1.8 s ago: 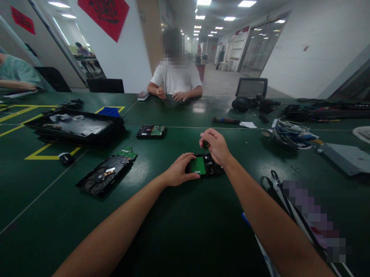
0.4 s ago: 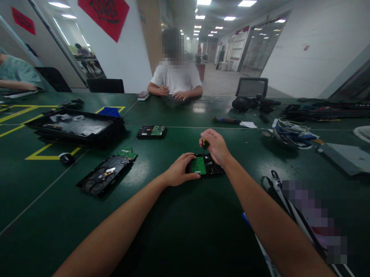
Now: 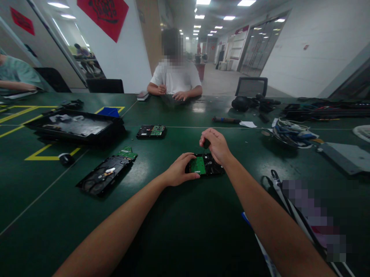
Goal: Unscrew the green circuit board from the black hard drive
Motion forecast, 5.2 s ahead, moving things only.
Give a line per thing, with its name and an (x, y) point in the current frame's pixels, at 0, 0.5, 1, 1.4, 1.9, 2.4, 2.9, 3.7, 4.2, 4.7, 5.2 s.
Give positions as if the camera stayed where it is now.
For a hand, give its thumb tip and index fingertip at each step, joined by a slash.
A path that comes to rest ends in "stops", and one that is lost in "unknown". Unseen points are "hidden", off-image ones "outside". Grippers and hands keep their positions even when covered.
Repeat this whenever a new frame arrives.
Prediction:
right hand: (203, 131)/(205, 137) (207, 128)/(204, 137) (209, 126)/(203, 138) (202, 132)/(204, 137) (203, 131)/(197, 142) (202, 131)/(203, 137) (206, 128)/(204, 137) (204, 130)/(202, 133) (206, 129)/(206, 134) stops

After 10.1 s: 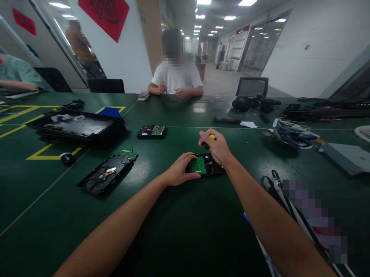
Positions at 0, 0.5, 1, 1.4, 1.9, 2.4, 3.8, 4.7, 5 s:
right hand: (202, 132)/(205, 139) (208, 128)/(202, 138) (202, 131)/(205, 136) (210, 126)/(203, 135) (206, 129)/(204, 137) (205, 131)/(203, 136) (205, 131)/(205, 136) (203, 132)/(204, 137) (205, 130)/(205, 136)

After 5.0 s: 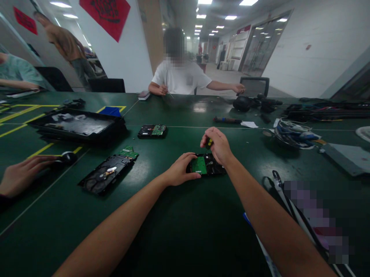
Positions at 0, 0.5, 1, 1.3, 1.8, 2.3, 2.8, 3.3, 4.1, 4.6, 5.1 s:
yellow and black screwdriver: (209, 143) (207, 144) (209, 144) (209, 142) (206, 141) (208, 137) (208, 134) (221, 132) (227, 156) (227, 155) (208, 158)
right hand: (206, 130)/(206, 136) (205, 130)/(206, 136) (206, 129)/(207, 136) (211, 126)/(206, 139) (204, 130)/(207, 133) (202, 131)/(204, 134) (204, 135)/(207, 129) (215, 133)/(217, 126) (225, 162)/(220, 157) (224, 159)/(221, 156) (205, 159)/(202, 157)

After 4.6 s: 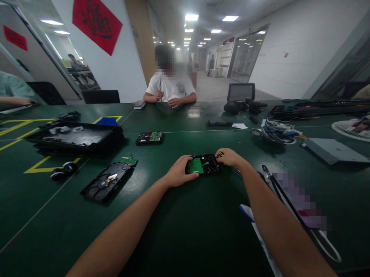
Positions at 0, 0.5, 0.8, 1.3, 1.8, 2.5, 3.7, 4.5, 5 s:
black hard drive with green circuit board: (203, 165) (202, 165) (203, 165) (202, 165) (203, 165) (203, 165) (200, 169) (200, 174) (202, 177)
yellow and black screwdriver: (221, 155) (204, 159) (205, 159) (205, 158) (225, 152) (222, 154) (215, 151) (209, 157) (214, 155)
left hand: (198, 175)/(195, 158) (197, 176)/(195, 159) (198, 176)/(195, 159) (198, 176)/(195, 159) (197, 175)/(195, 158) (198, 175)/(195, 159) (192, 182)/(194, 161) (190, 186)/(192, 157) (188, 166)/(188, 161)
right hand: (218, 159)/(216, 157) (201, 160)/(198, 158) (201, 160)/(199, 159) (201, 160)/(199, 158) (222, 155)/(219, 155) (217, 158)/(216, 158) (209, 155)/(209, 155) (206, 160)/(205, 161) (209, 161)/(208, 162)

